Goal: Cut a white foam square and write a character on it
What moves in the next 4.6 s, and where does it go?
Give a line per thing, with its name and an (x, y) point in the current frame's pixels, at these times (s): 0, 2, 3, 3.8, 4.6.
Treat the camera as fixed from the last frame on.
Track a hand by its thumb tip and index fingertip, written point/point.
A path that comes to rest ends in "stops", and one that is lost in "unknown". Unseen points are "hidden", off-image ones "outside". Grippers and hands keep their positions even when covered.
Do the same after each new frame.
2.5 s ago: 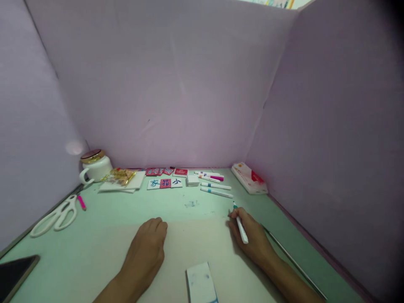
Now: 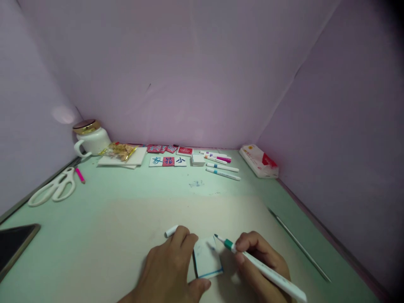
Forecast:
white foam square: (207, 257) (208, 256) (216, 261) (206, 259) (206, 260)
white marker with teal band: (259, 267) (282, 251) (265, 267) (267, 256) (245, 266)
left hand: (197, 278)/(198, 248) (201, 282)/(198, 249) (206, 244)/(207, 287) (197, 279)/(198, 251) (192, 296)/(191, 239)
right hand: (236, 250)/(239, 258) (253, 238)/(253, 243) (238, 253)/(238, 247) (245, 238)/(235, 235) (221, 279)/(222, 248)

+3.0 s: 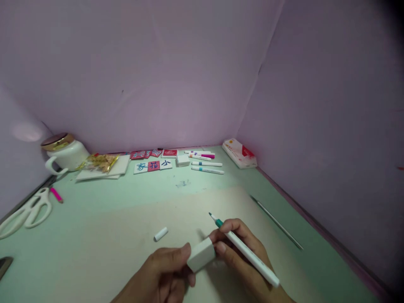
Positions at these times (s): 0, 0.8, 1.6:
white marker with teal band: (244, 249) (245, 239) (230, 252)
left hand: (190, 240)/(196, 280) (189, 276)/(189, 249) (184, 293)/(181, 238)
right hand: (220, 243)/(221, 237) (226, 227)/(218, 227) (210, 270)/(209, 241)

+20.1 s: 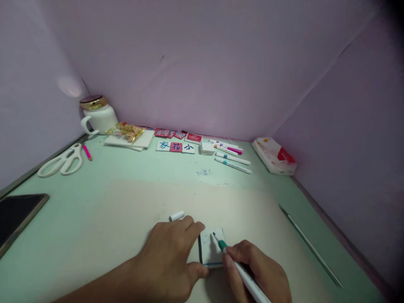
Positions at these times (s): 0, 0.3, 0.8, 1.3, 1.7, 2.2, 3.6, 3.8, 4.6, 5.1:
white marker with teal band: (241, 269) (241, 269) (238, 269) (238, 270) (237, 271) (237, 272) hidden hidden hidden (263, 250)

